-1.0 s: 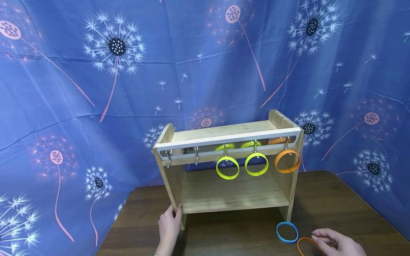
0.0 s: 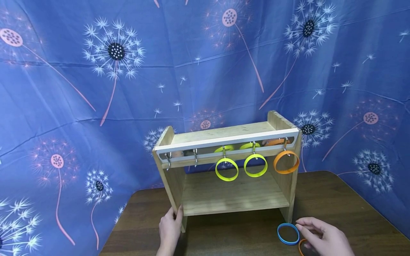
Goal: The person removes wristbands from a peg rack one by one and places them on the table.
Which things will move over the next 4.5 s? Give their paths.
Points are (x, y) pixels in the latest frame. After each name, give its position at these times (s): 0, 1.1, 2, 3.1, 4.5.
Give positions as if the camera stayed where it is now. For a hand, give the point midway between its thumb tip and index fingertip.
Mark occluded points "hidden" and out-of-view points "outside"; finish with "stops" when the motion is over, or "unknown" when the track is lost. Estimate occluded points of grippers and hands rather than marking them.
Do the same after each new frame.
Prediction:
right hand: (303, 229) (283, 217) (270, 210) (252, 193) (239, 180)

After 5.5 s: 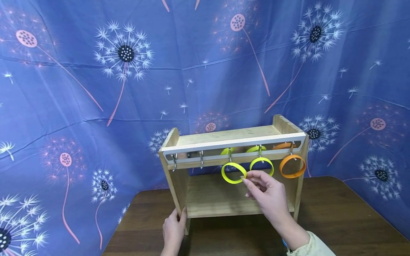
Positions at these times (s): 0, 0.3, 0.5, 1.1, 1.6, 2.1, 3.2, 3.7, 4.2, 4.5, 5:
yellow wristband: (234, 173) (234, 174) (233, 178) (240, 186) (248, 197) (256, 203) (271, 216) (276, 220) (279, 224) (281, 227) (282, 231)
right hand: (249, 180) (250, 182) (250, 183) (256, 190) (265, 200) (274, 208) (288, 220) (294, 224) (298, 229) (299, 231) (300, 235)

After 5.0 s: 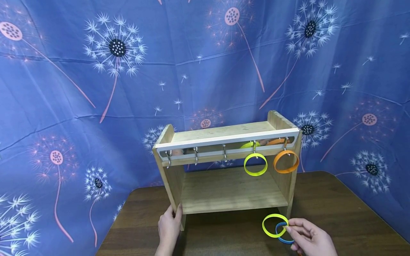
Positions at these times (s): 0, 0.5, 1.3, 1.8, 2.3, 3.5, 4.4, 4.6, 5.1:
yellow wristband: (275, 225) (276, 231) (272, 242) stops
right hand: (293, 229) (292, 235) (289, 246) (287, 249) (289, 250) (291, 234) (284, 216) (282, 211) (278, 199)

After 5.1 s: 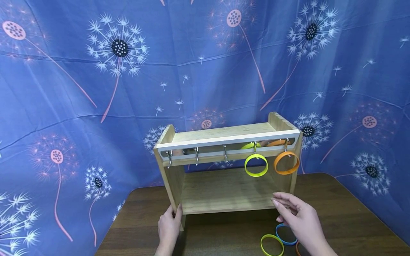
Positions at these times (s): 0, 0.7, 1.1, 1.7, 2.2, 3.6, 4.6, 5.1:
yellow wristband: (256, 166) (256, 166) (256, 166) (254, 166) (256, 167) (261, 171) (265, 190) (268, 200)
right hand: (279, 201) (274, 183) (272, 177) (268, 176) (270, 177) (280, 177) (283, 196) (286, 206)

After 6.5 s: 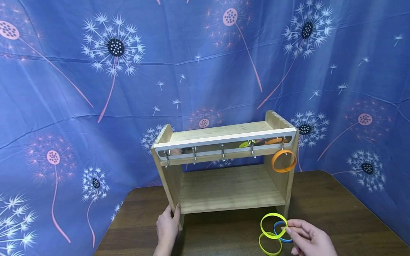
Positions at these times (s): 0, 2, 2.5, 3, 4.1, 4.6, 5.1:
yellow wristband: (274, 225) outside outside outside outside outside hidden

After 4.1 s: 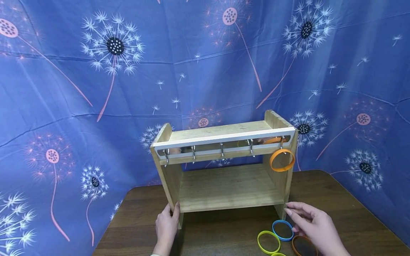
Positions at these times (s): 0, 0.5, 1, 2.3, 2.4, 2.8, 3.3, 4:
orange wristband: (282, 160) (282, 160) (282, 160) (282, 162) (283, 162) (284, 163) (285, 170) (287, 190)
right hand: (292, 209) (295, 193) (296, 178) (297, 172) (298, 172) (301, 173) (303, 178) (306, 198)

